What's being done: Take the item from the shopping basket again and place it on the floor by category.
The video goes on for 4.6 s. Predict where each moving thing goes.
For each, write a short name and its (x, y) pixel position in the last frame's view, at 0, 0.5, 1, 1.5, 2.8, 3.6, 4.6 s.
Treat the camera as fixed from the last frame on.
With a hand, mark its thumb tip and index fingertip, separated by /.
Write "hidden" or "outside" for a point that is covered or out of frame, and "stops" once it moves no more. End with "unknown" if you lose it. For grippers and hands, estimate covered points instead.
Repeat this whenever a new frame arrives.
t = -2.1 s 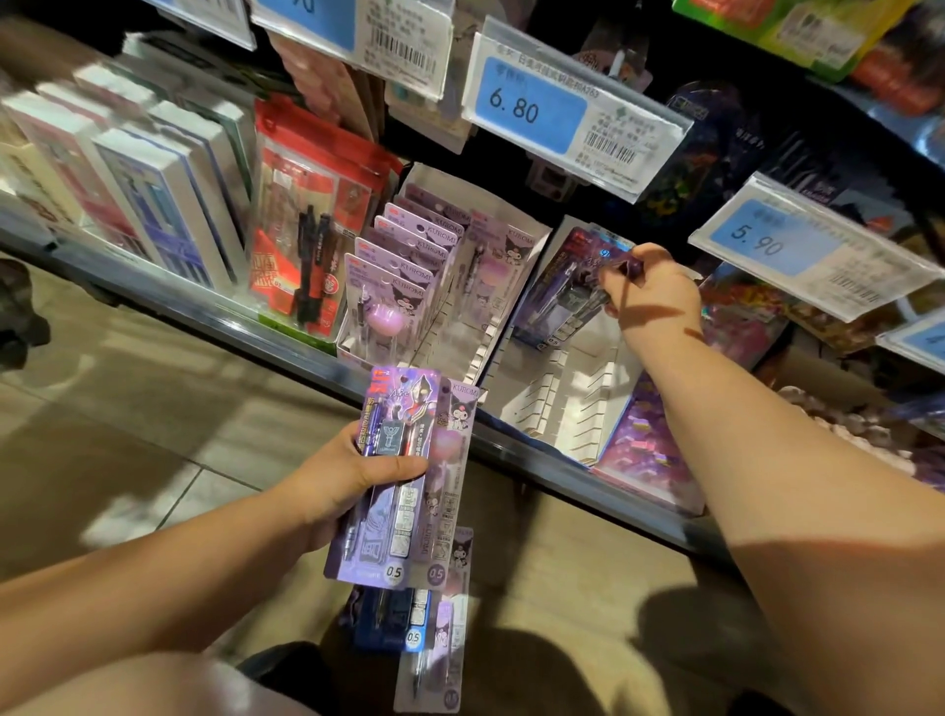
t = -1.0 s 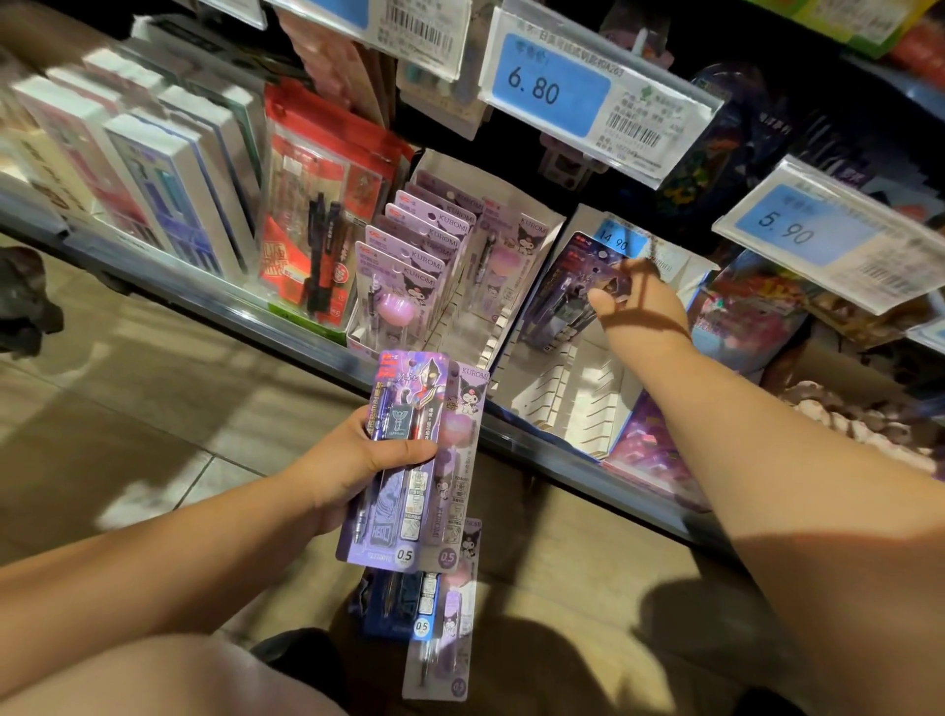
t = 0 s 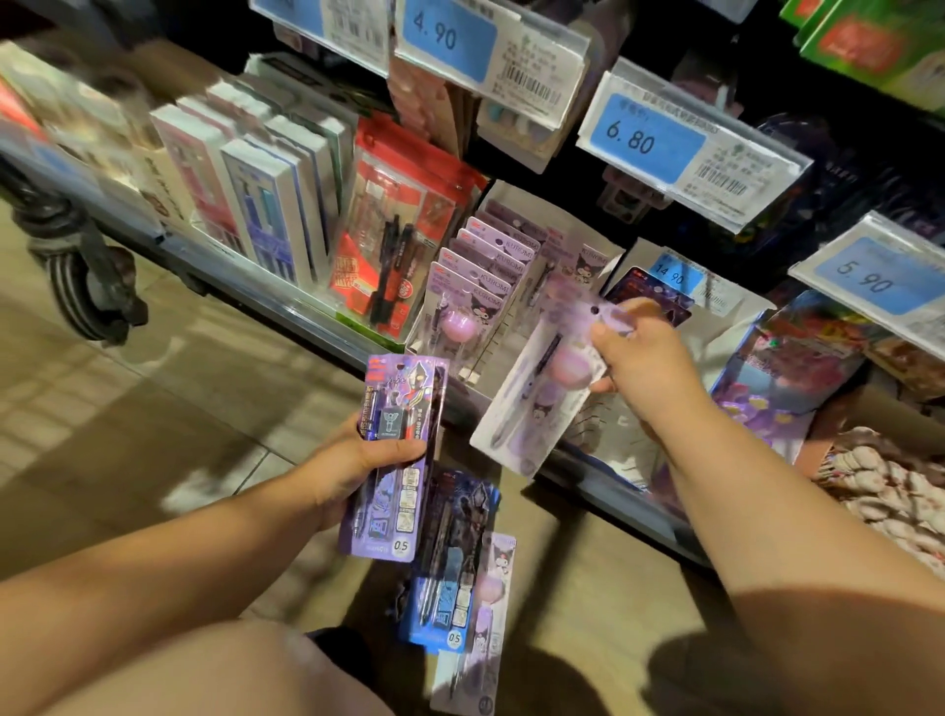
lilac Kuromi pencil pack: (549, 378) (585, 274) (555, 280) (553, 284) (547, 309) stops
purple Ultraman pencil pack: (394, 456) (408, 437) (411, 436) (411, 435) (459, 450) (612, 401) (645, 324)
left hand: (425, 457)/(420, 429) (445, 439)/(438, 414) (454, 447)/(441, 413) (450, 440)/(443, 413) (486, 462)/(486, 427) (532, 457)/(521, 433) (513, 452)/(511, 427)
right hand: (592, 321)/(599, 321) (633, 236)/(647, 217) (609, 254)/(585, 252) (614, 267)/(584, 252) (527, 336)/(529, 341) (673, 353)/(669, 325) (696, 289)/(679, 286)

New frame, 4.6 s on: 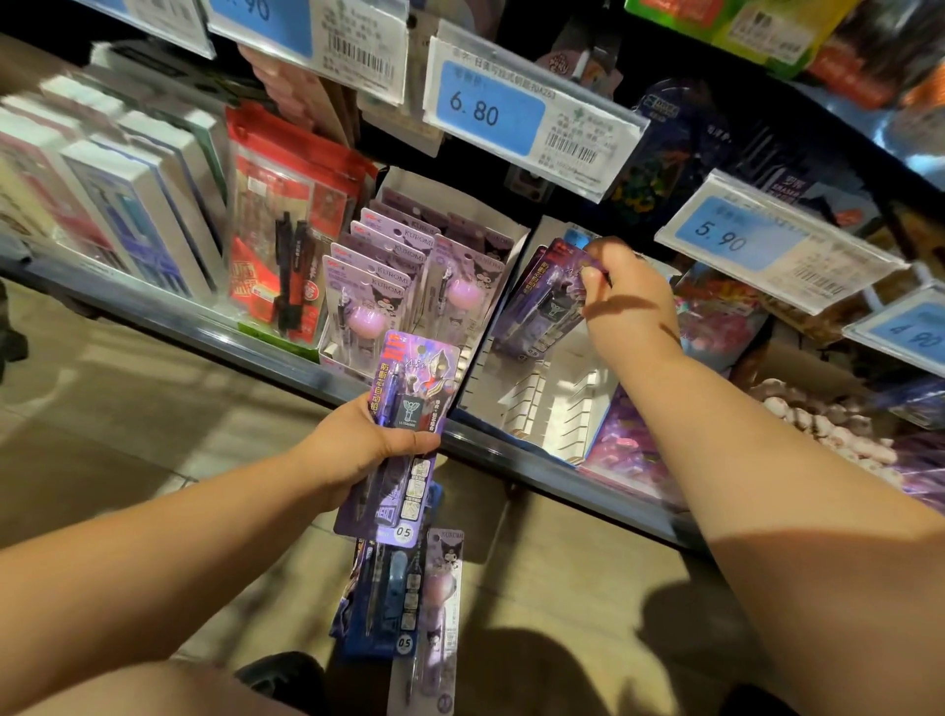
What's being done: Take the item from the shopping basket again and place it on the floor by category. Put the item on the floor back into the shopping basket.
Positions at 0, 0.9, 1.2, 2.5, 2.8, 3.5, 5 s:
purple Ultraman pencil pack: (549, 303) (526, 322) (538, 286) stops
purple Ultraman pencil pack: (399, 438) (402, 437) (426, 433) (543, 310) (538, 313) (526, 338) (539, 333)
blue Ultraman pencil pack: (385, 590) (385, 590) (385, 590) (385, 590) (385, 590) (385, 590) (383, 549)
left hand: (435, 448)/(430, 423) (437, 445)/(431, 421) (463, 459)/(460, 420) (424, 408)/(445, 386) (422, 412)/(441, 387) (425, 426)/(441, 385) (378, 571)/(356, 546)
right hand: (598, 263)/(583, 261) (561, 292)/(562, 275) (489, 325)/(494, 321) (584, 277)/(579, 273) (575, 276)/(570, 275) (564, 314)/(561, 294) (403, 584)/(459, 572)

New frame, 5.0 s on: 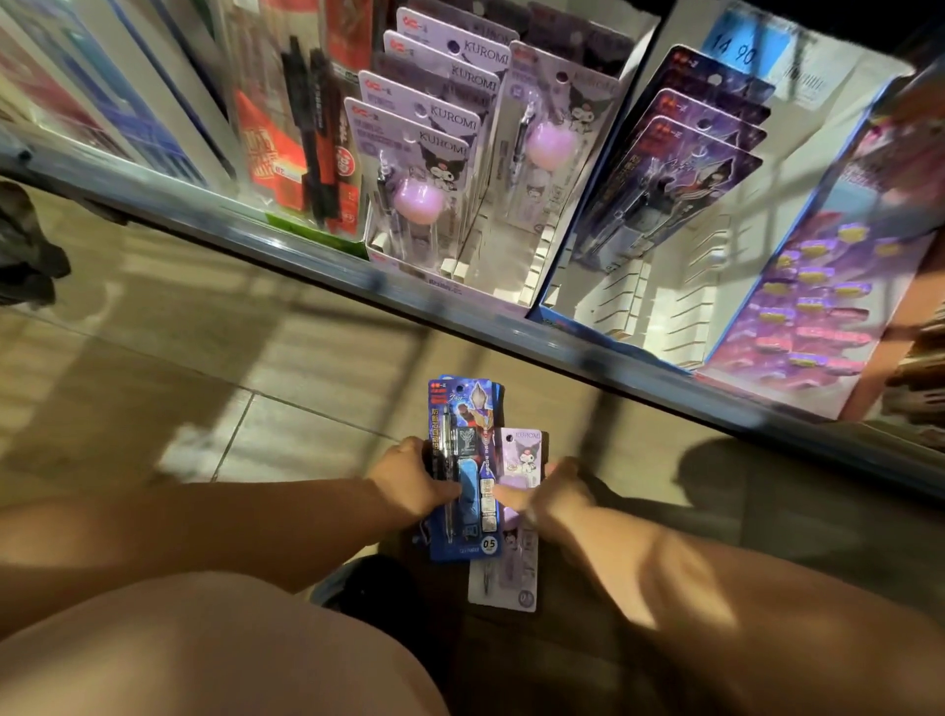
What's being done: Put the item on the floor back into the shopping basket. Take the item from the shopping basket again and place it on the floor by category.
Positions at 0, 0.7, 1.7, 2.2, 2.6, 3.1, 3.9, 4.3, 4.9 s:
lilac Kuromi pencil pack: (512, 520) (520, 465) (529, 393) (614, 223) (571, 71) (546, 77) (523, 131) (530, 111) (530, 123)
blue Ultraman pencil pack: (464, 468) (453, 463) (404, 431) (365, 464) (332, 457) (346, 428) (350, 424) (351, 419) (358, 406)
left hand: (458, 482)/(432, 456) (456, 479)/(439, 454) (437, 438)/(448, 390) (424, 443)/(439, 377) (416, 431)/(427, 367) (419, 414)/(429, 356) (417, 411)/(427, 359) (422, 415)/(427, 356) (424, 403)/(431, 352)
right hand: (483, 492)/(540, 478) (493, 434)/(513, 423) (514, 317)/(520, 314) (659, 130)/(694, 83) outside (617, 19)/outside (589, 77)/(575, 33) (611, 61)/(579, 23) (609, 86)/(572, 39)

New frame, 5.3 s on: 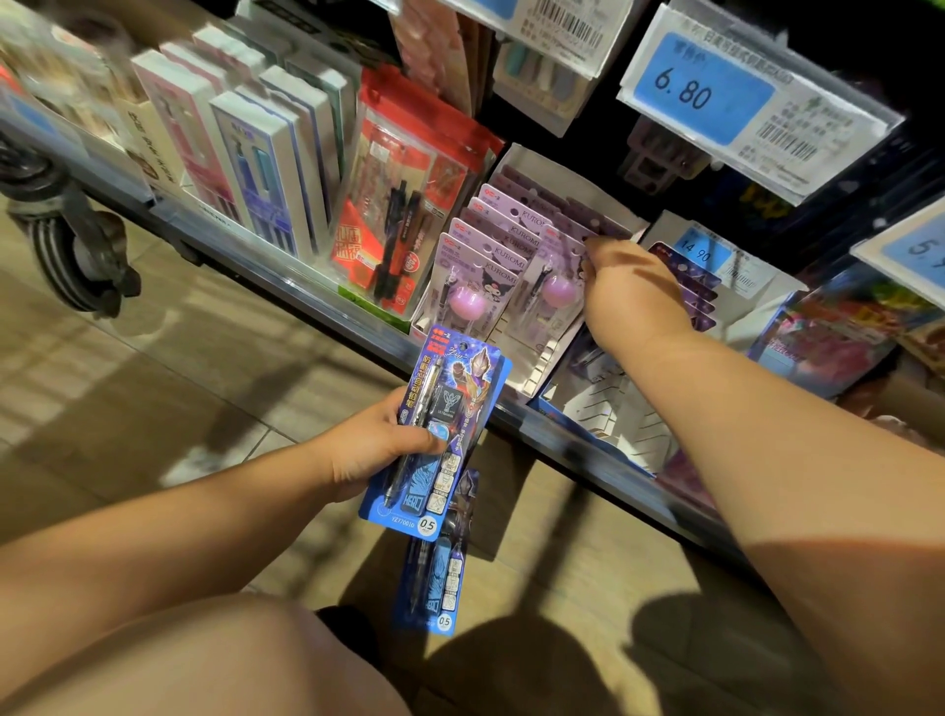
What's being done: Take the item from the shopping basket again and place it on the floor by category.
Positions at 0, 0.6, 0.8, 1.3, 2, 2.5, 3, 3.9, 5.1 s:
blue Ultraman pencil pack: (436, 433) (480, 441) (490, 442) (496, 429) (486, 390) (481, 423) (483, 442) (487, 451) (484, 452)
blue Ultraman pencil pack: hidden (565, 433) (580, 439) (611, 423) (644, 431) (676, 476) (604, 470) (703, 343) (672, 336)
left hand: (446, 457)/(450, 414) (495, 452)/(507, 426) (505, 443)/(515, 410) (510, 447)/(517, 411) (498, 402)/(499, 374) (493, 420)/(502, 405) (515, 463)/(523, 433) (496, 472)/(502, 446) (496, 476)/(497, 445)
right hand: (600, 284)/(594, 280) (542, 350)/(539, 358) (555, 368)/(545, 368) (627, 365)/(620, 356) (601, 394)/(592, 353) (626, 444)/(616, 384) (575, 451)/(614, 409) (711, 297)/(708, 278) (676, 290)/(665, 269)

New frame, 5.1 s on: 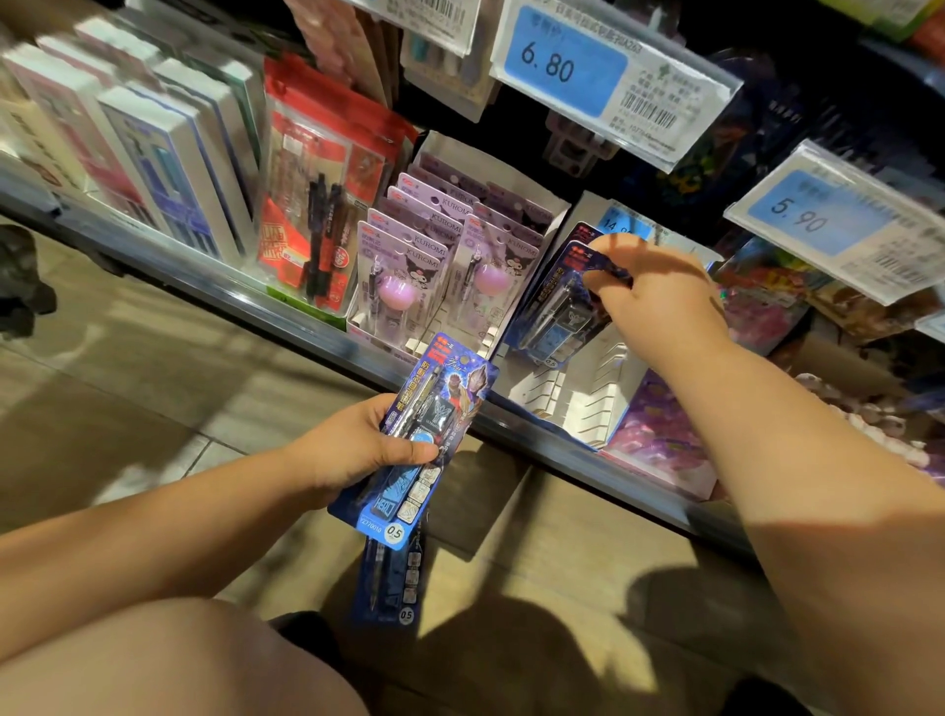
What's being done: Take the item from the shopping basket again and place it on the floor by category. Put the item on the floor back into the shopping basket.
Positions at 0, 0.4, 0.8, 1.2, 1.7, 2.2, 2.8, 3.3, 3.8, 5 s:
blue Ultraman pencil pack: (422, 441) (423, 439) (426, 433) (455, 435) (520, 383) (605, 304) (564, 321) (567, 330) (562, 335) (558, 343)
blue Ultraman pencil pack: (569, 307) (559, 315) (554, 329) (574, 288) stops
blue Ultraman pencil pack: (391, 571) (391, 571) (391, 571) (391, 571) (391, 571) (391, 571) (391, 571) (391, 571) (391, 571) (396, 534)
left hand: (434, 464)/(436, 434) (435, 460)/(438, 433) (439, 453)/(445, 425) (468, 451)/(476, 423) (479, 411)/(466, 396) (410, 254)/(405, 226) (401, 251)/(419, 228) (402, 248)/(418, 224) (404, 246)/(417, 223) (368, 554)/(362, 542)
right hand: (595, 267)/(585, 247) (584, 273)/(573, 251) (570, 296)/(577, 279) (502, 352)/(517, 333) (577, 325)/(576, 314) (668, 261)/(666, 241) (609, 282)/(619, 300) (615, 296)/(608, 289) (606, 301)/(596, 290) (407, 558)/(411, 565)

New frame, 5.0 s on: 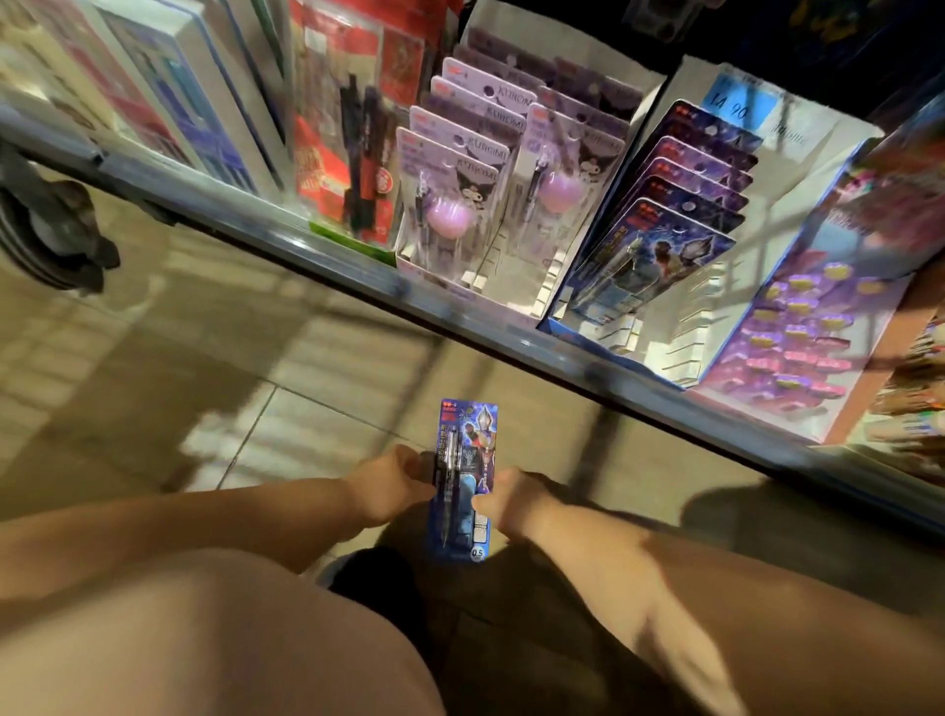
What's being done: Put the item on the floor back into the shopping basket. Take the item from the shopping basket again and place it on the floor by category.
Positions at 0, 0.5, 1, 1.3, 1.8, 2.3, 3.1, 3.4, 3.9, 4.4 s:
blue Ultraman pencil pack: (464, 480) (460, 476) (483, 446) (554, 394) (767, 282) (731, 268) (707, 292) (688, 288) (686, 261) (827, 286)
left hand: (436, 497)/(430, 485) (433, 491)/(452, 477) (461, 442)/(467, 430) (519, 399)/(522, 375) (663, 237)/(672, 217) (677, 194)/(682, 177) (655, 218)/(662, 205) (646, 217)/(650, 198) (635, 208)/(641, 187) (659, 195)/(651, 182)
right hand: (475, 500)/(479, 506) (467, 476)/(473, 474) (494, 444)/(490, 439) (551, 372)/(562, 352) (729, 211)/(723, 170) (711, 215)/(704, 197) (688, 237)/(676, 212) (677, 238)/(683, 232) (693, 226)/(694, 239) (706, 227)/(747, 242)

